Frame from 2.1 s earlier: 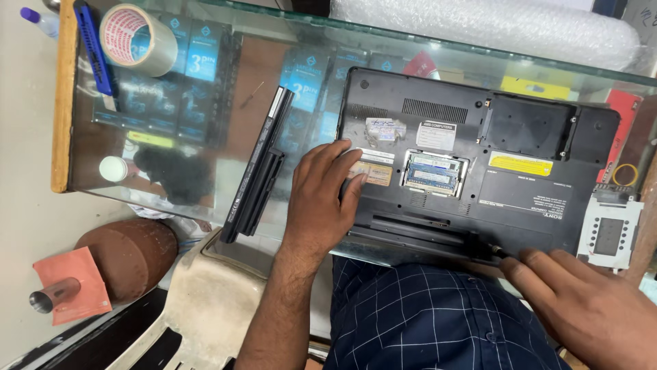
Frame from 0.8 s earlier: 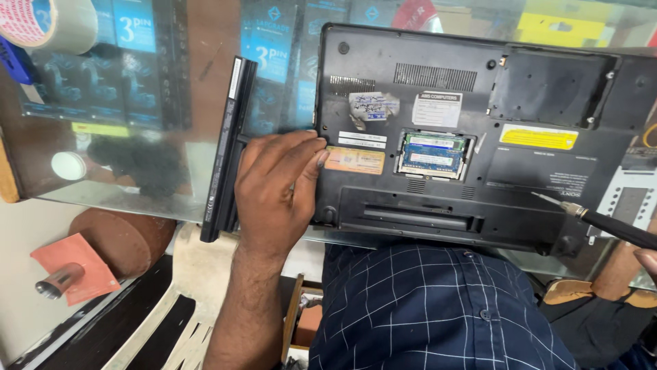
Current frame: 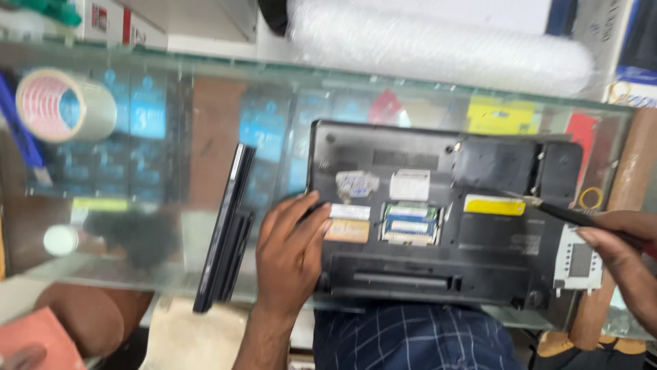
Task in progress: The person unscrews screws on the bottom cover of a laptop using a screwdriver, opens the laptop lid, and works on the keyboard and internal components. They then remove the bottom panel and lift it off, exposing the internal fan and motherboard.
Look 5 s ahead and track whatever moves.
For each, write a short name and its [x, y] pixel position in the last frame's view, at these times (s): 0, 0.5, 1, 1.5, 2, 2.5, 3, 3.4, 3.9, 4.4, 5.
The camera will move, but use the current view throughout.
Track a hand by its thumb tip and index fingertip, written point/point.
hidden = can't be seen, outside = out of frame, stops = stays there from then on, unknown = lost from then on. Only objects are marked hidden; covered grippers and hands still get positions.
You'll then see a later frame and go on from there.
black screwdriver with red cap: [575, 217] [573, 163] [582, 145] [400, 127] hidden hidden hidden hidden hidden hidden [415, 131]
left hand: [322, 224]/[327, 207] [384, 225]/[386, 204] [384, 203]/[388, 180] [391, 193]/[392, 174] [377, 203]/[384, 178] [349, 187]/[336, 159] [355, 205]/[361, 180] [368, 186]/[375, 169] [382, 175]/[382, 164] [379, 172]/[384, 160] [350, 144]/[362, 125]
right hand: [589, 236]/[594, 224] [579, 186]/[589, 167] [575, 165]/[586, 144] [402, 151]/[410, 127] [379, 158]/[385, 139] [338, 183]/[339, 166] [364, 161]/[353, 124] [365, 141]/[347, 106] [376, 131]/[379, 97] [382, 111]/[385, 94] [425, 146]/[420, 124]

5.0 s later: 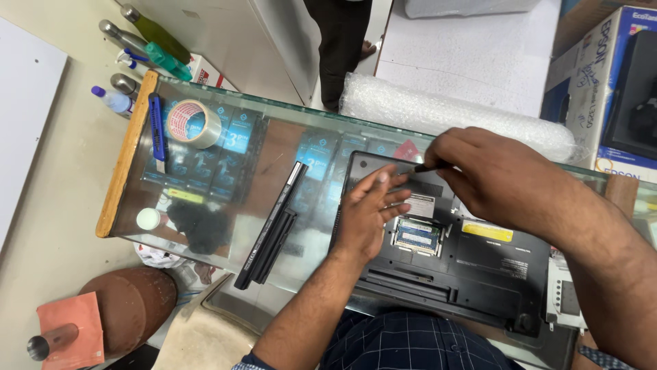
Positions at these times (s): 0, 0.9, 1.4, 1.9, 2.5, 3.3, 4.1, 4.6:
black screwdriver with red cap: [428, 166] outside outside outside [596, 306] [539, 267] [606, 258] [562, 200]
left hand: [383, 178]/[393, 168] [559, 291]/[567, 290] [548, 285]/[546, 282] [562, 283]/[576, 284] [374, 199]/[369, 176] [383, 175]/[375, 147] [390, 168]/[374, 163] [395, 162]/[375, 162]
right hand: [434, 177]/[432, 162] outside outside outside [612, 314]/[607, 302] [522, 271]/[531, 252] [588, 264]/[583, 244] [549, 206]/[553, 213]

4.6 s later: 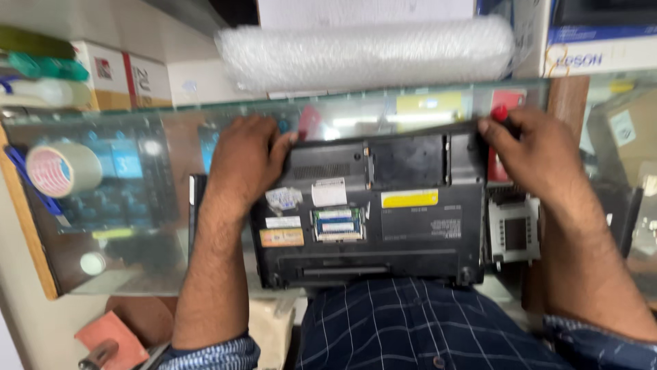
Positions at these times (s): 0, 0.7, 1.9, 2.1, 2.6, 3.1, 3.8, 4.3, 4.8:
left hand: [292, 136]/[272, 142] [303, 132]/[283, 137] [308, 139]/[297, 131] [306, 137]/[296, 130] [297, 155]/[290, 125] [310, 179]/[283, 144] [311, 198]/[286, 162] stops
right hand: [485, 128]/[493, 131] [479, 116]/[496, 118] [395, 214]/[400, 205] [389, 216]/[375, 195] [384, 195]/[357, 172] [384, 188]/[379, 160] [386, 189]/[369, 166] [391, 189]/[368, 166] [379, 185]/[380, 167]

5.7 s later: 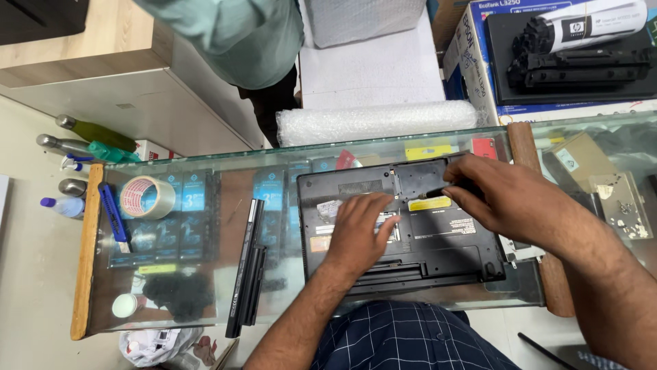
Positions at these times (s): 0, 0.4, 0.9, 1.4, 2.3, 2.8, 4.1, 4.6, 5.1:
black screwdriver with red cap: [441, 190] [551, 212] outside outside [477, 158] [472, 146] [509, 199] [499, 240] [516, 231]
left hand: [396, 220]/[390, 198] [456, 218]/[459, 213] [522, 222]/[522, 222] [405, 156]/[401, 139] [343, 175]/[331, 176] [349, 172]/[330, 177] [312, 259]/[307, 227] [319, 259]/[314, 230] [315, 290]/[299, 240]
right hand: [444, 197]/[447, 175] [552, 222]/[564, 202] outside outside [468, 164]/[473, 163] [466, 154]/[470, 165] [488, 226]/[492, 183] [485, 268]/[496, 230] [489, 256]/[509, 209]

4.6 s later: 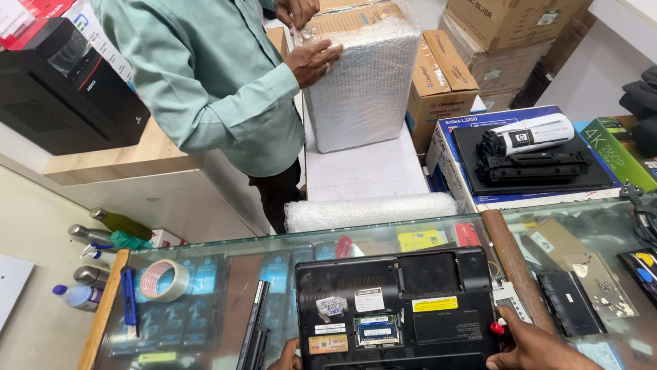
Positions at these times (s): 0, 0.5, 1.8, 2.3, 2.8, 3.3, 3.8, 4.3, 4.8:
black Sony laptop: [396, 313] [396, 307] [389, 322] [393, 325] [397, 335] [398, 336] [409, 360] [406, 349] [413, 317]
black screwdriver with red cap: [498, 329] [509, 317] hidden hidden [527, 351] [502, 311] [510, 316] [504, 306] [523, 280]
left hand: [320, 352]/[315, 320] outside/[300, 328] unknown
right hand: [488, 360]/[494, 318] [487, 345]/[499, 295] [487, 343]/[483, 319] [501, 318]/[477, 308] [501, 341]/[487, 329] [479, 320]/[489, 323] [493, 314]/[495, 329] [487, 303]/[495, 325] [506, 281]/[503, 294]

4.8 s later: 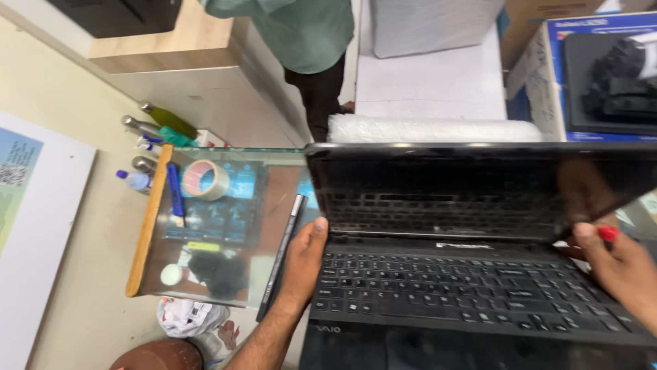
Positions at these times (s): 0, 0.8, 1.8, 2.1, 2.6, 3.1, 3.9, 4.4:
black Sony laptop: [457, 252] [423, 252] [435, 230] [433, 235] [430, 240] [431, 236] [429, 223] [436, 188]
black screwdriver with red cap: [607, 235] [590, 238] [571, 209] [564, 218] [563, 216] [563, 205] [557, 202] [570, 164]
left hand: [320, 222]/[338, 230] [294, 228]/[311, 234] [321, 197]/[336, 202] [322, 204]/[336, 204] [324, 202]/[330, 215] [332, 198]/[336, 211] [342, 210]/[339, 188] [357, 160]/[340, 130]
right hand: [583, 232]/[572, 246] [567, 229]/[559, 250] [551, 201]/[541, 213] [544, 210]/[536, 222] [542, 206]/[540, 225] [538, 205]/[538, 207] [520, 215]/[529, 200] [525, 173]/[535, 170]

